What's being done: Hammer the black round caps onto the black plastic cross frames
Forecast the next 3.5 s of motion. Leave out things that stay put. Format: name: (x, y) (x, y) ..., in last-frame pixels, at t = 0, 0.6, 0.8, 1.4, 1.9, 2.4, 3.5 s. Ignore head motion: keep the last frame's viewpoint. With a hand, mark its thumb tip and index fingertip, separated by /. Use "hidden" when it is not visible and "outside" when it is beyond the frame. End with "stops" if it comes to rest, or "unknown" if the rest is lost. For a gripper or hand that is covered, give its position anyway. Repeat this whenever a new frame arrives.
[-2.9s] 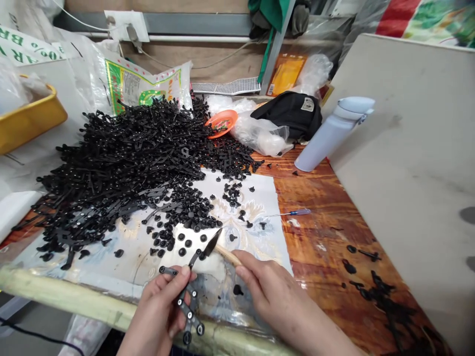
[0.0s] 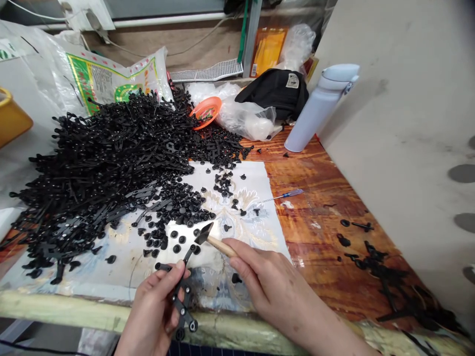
small wooden-handled hammer: (216, 243) (219, 240) (221, 240) (223, 242) (211, 248) (209, 244) (185, 223)
left hand: (190, 262)/(185, 277) (179, 260)/(182, 270) (181, 258)/(184, 271) (187, 261)/(184, 275) (194, 264)/(187, 276) (191, 260)/(187, 279) (180, 270)/(176, 284)
right hand: (237, 261)/(219, 241) (240, 258)/(224, 238) (241, 259)/(227, 241) (243, 259)/(229, 244) (237, 265)/(219, 249) (229, 261)/(212, 249) (203, 238)/(200, 242)

